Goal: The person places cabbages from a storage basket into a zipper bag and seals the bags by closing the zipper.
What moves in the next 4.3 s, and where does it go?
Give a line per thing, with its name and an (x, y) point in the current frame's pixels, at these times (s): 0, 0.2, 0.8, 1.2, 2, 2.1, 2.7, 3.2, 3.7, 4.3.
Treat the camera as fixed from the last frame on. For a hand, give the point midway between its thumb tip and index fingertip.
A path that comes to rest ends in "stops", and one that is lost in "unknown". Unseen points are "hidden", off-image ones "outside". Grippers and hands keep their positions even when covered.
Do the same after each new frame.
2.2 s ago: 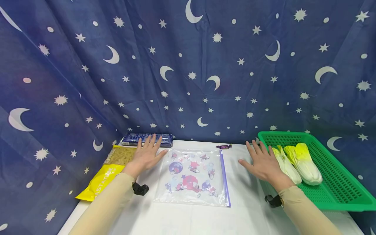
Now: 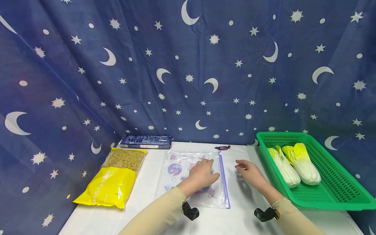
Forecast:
clear printed zipper bag: (193, 178) (193, 178) (192, 178) (192, 177) (190, 177) (190, 178) (191, 178) (192, 176) (195, 171) (198, 170)
left hand: (214, 167) (217, 170) (221, 171) (218, 169) (211, 167) (210, 168) (209, 172) (207, 169) (202, 164) (204, 161)
right hand: (236, 165) (236, 167) (235, 169) (233, 169) (220, 167) (219, 167) (219, 169) (220, 169) (226, 165) (224, 161)

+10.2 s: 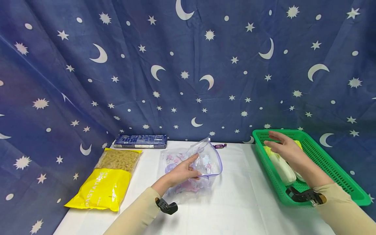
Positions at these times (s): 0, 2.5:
right hand: (265, 136) (301, 161)

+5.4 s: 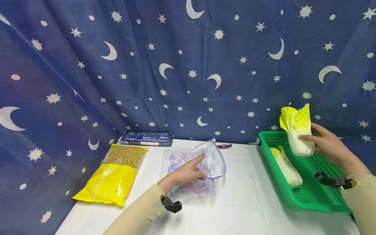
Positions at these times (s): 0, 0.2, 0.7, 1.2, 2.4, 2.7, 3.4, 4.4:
napa cabbage with yellow leaves: (297, 131) (285, 130) (258, 138) (237, 149) (230, 170) (232, 172) (232, 175) (229, 168)
left hand: (205, 165) (205, 164) (205, 164) (206, 164) (207, 163) (207, 162) (209, 163) (213, 165)
right hand: (301, 128) (291, 128) (264, 136) (243, 147) (233, 166) (233, 169) (231, 172) (227, 161)

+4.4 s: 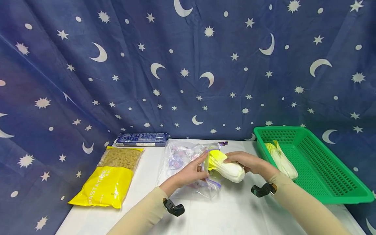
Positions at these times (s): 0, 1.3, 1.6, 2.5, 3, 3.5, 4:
napa cabbage with yellow leaves: (224, 166) (219, 161) (217, 162) stops

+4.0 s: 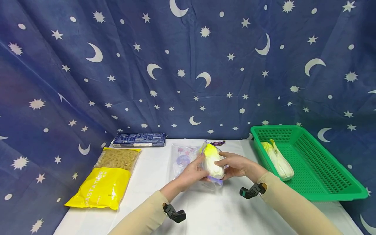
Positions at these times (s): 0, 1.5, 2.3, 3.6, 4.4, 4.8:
clear printed zipper bag: (194, 166) (199, 164) (198, 164) (195, 160) (195, 152) (195, 150)
napa cabbage with yellow leaves: (213, 162) (212, 161) (210, 160) (203, 149) (201, 140) (200, 138)
left hand: (207, 163) (203, 161) (201, 160) (189, 147) (188, 135) (187, 132)
right hand: (215, 159) (223, 154) (223, 164) (218, 147) (215, 133) (216, 131)

